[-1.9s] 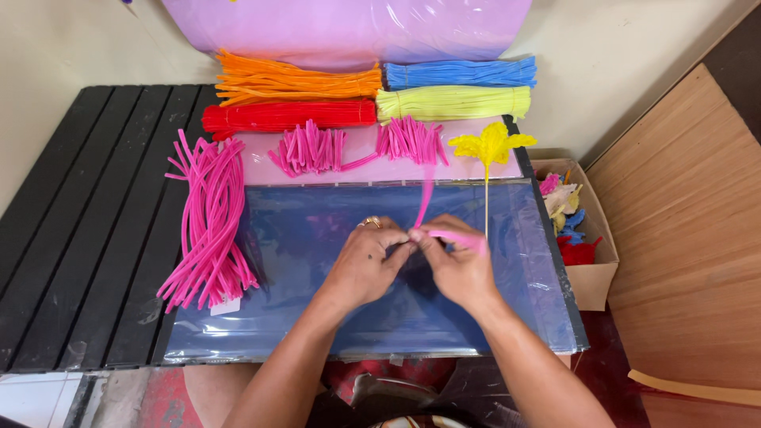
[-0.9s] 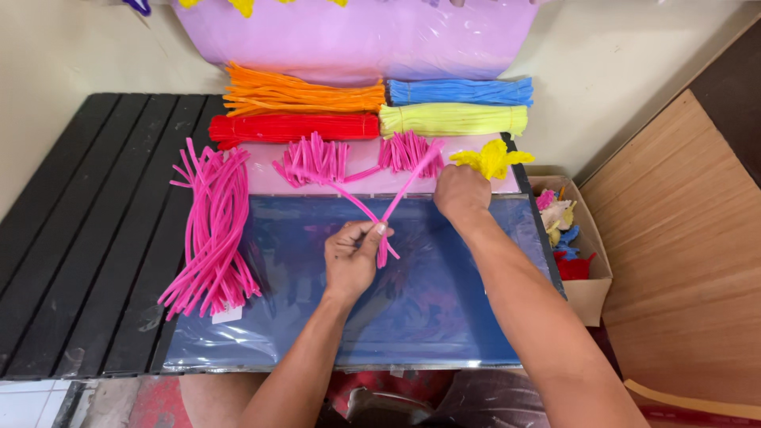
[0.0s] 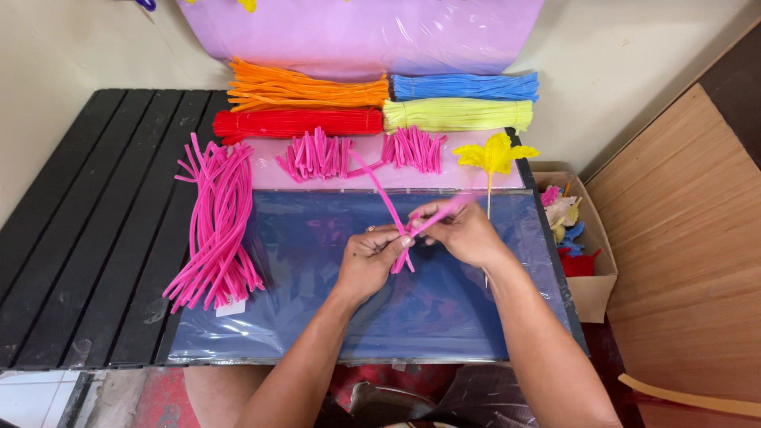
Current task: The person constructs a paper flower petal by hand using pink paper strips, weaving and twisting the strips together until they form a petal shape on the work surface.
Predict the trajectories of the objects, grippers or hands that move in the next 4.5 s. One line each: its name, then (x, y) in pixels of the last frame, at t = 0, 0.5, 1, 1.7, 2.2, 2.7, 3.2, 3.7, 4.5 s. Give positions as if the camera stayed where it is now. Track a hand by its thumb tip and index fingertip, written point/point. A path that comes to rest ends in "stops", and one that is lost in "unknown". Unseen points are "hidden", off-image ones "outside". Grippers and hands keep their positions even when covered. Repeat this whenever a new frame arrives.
pink pipe cleaner petal (twisted strips): (404, 234) (389, 224) (392, 225) (397, 230) (394, 228) (404, 238) (425, 225) (430, 240) (414, 232)
short pink pipe cleaner piece: (421, 224) (427, 206) (397, 215) hidden hidden hidden hidden hidden hidden
left hand: (405, 239)/(408, 248) (386, 222)/(390, 221) (397, 231)/(404, 223) (397, 231)/(399, 231) (395, 230)/(397, 228) (403, 232)/(408, 231) (413, 240)/(410, 243) (415, 251)/(410, 256) (404, 238)/(402, 241)
right hand: (412, 225)/(410, 218) (436, 210)/(434, 202) (401, 213)/(396, 205) (405, 239)/(402, 233) (403, 237)/(401, 232) (410, 229)/(410, 233) (419, 230)/(427, 236) (433, 223)/(440, 244) (419, 237)/(413, 235)

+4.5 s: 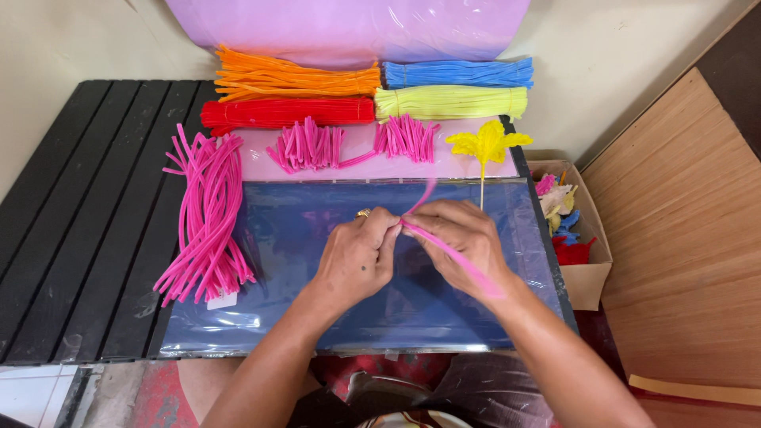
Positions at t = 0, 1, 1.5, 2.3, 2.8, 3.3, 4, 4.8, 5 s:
pink pipe cleaner petal (twisted strips): (404, 222) (416, 248) (417, 246) (416, 241) (409, 244) (377, 230) (382, 223) (388, 219) (395, 228)
left hand: (395, 228)/(393, 231) (408, 253)/(407, 267) (408, 249)/(402, 258) (401, 248)/(409, 247) (405, 255)/(406, 255) (381, 236)/(387, 233) (384, 231)/(385, 225) (386, 228)/(384, 221) (390, 234)/(392, 229)
right hand: (408, 227)/(403, 225) (431, 258)/(417, 249) (426, 243)/(422, 246) (420, 240)/(424, 251) (412, 246)/(430, 254) (429, 225)/(434, 220) (353, 271)/(358, 265) (392, 241)/(396, 229) (411, 228)/(400, 234)

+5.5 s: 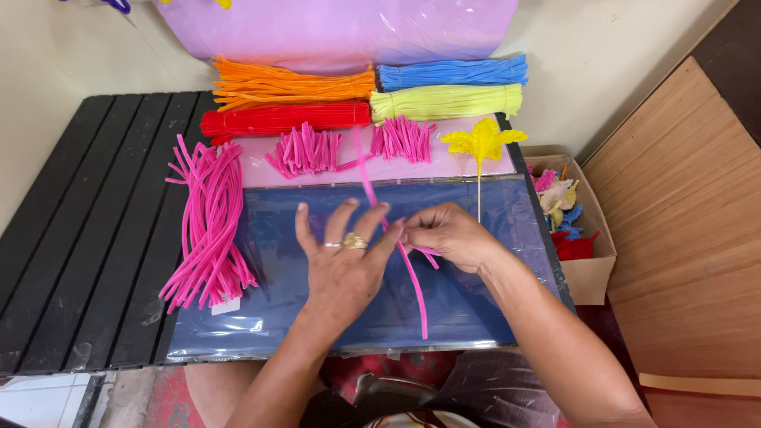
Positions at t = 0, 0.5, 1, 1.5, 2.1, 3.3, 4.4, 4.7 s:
pink pipe cleaner petal (twisted strips): (398, 241) (388, 242) (382, 234) (378, 224) (381, 231) (390, 236) (389, 242) (386, 248)
left hand: (389, 236)/(397, 228) (384, 244)/(388, 249) (379, 239)/(382, 239) (394, 237)/(393, 237) (393, 242)/(388, 251) (385, 241)/(387, 238) (384, 250)/(386, 247) (378, 255)/(382, 256)
right hand: (397, 236)/(397, 234) (396, 247)/(390, 250) (417, 214)/(411, 213) (391, 244)/(385, 238) (403, 244)/(398, 249) (395, 239)/(397, 243) (402, 247)/(400, 260) (417, 236)/(419, 253)

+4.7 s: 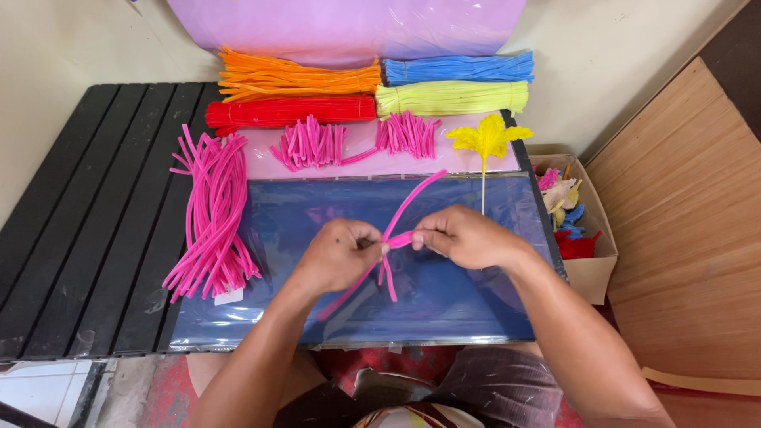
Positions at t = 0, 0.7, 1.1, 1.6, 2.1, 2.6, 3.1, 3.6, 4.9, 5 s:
pink pipe cleaner petal (twisted strips): (389, 243) (393, 224) (378, 218) (385, 234) (385, 234) (391, 230) (392, 222) (384, 213) (400, 234) (401, 238)
yellow flower on a wooden stick: (487, 143) (487, 143) (487, 143) (487, 143) (487, 143) (487, 143) (487, 143) (487, 143) (542, 192) (538, 205)
left hand: (381, 250)/(385, 251) (391, 225)/(387, 228) (370, 224)/(364, 225) (370, 237)/(360, 241) (375, 220)/(369, 227) (391, 213)/(406, 212) (400, 212)/(407, 207) (390, 217)/(396, 220) (403, 239)/(409, 233) (404, 241)/(405, 233)
right hand: (420, 232)/(422, 248) (390, 235)/(387, 235) (408, 232)/(400, 228) (411, 248)/(421, 209) (393, 261)/(389, 279) (395, 252)/(389, 267) (394, 244)/(384, 266) (385, 252)/(387, 204) (445, 219)/(417, 207) (428, 225)/(408, 218)

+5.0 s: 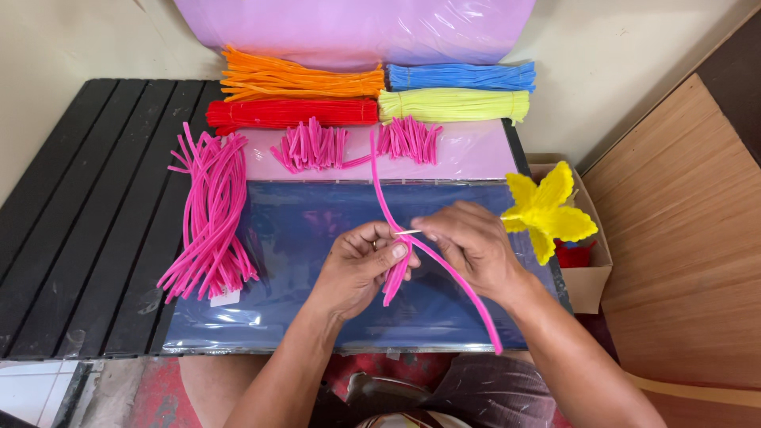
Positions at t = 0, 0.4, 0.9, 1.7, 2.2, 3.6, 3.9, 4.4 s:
yellow flower on a wooden stick: (542, 215) (528, 218) (554, 237) (579, 239) (561, 258) (559, 252) (559, 240) (558, 247)
left hand: (406, 247)/(407, 239) (408, 247)/(412, 246) (416, 247)/(416, 254) (411, 243)/(409, 249) (407, 242)/(405, 250) stops
right hand: (432, 231)/(412, 225) (419, 249)/(416, 244) (428, 244)/(423, 244) (425, 240)/(427, 248) (431, 260)/(419, 247) (428, 260)/(423, 249) (429, 233)/(427, 224) (432, 235)/(431, 250)

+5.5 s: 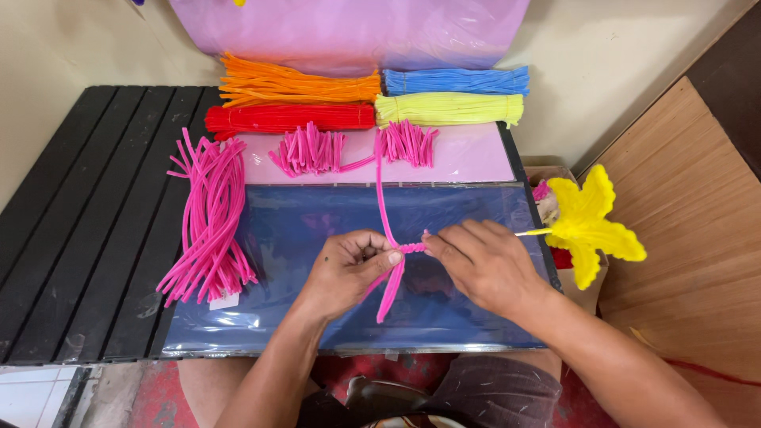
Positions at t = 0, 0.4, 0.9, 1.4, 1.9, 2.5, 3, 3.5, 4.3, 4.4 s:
pink pipe cleaner petal (twisted strips): (401, 252) (409, 263) (420, 273) (409, 248) (408, 262) (402, 261) (411, 262) (408, 258) stops
yellow flower on a wooden stick: (580, 227) (567, 265) (565, 268) (567, 267) (528, 229) (535, 236) (539, 216) (585, 205) (572, 227) (567, 255)
left hand: (398, 261)/(397, 261) (405, 263)/(401, 269) (414, 262)/(414, 267) (408, 254)/(404, 250) (417, 257)/(416, 255) (398, 256)/(400, 253) (407, 259)/(405, 251) (408, 253)/(404, 254) (405, 258)/(410, 255) (402, 255)/(407, 254)
right hand: (433, 253)/(427, 242) (432, 260)/(425, 271) (426, 264)/(427, 281) (411, 254)/(404, 235) (419, 261)/(404, 257) (417, 256)/(410, 257) (412, 256)/(420, 258) (416, 249)/(411, 251) (418, 254)/(412, 256) (425, 270)/(418, 261)

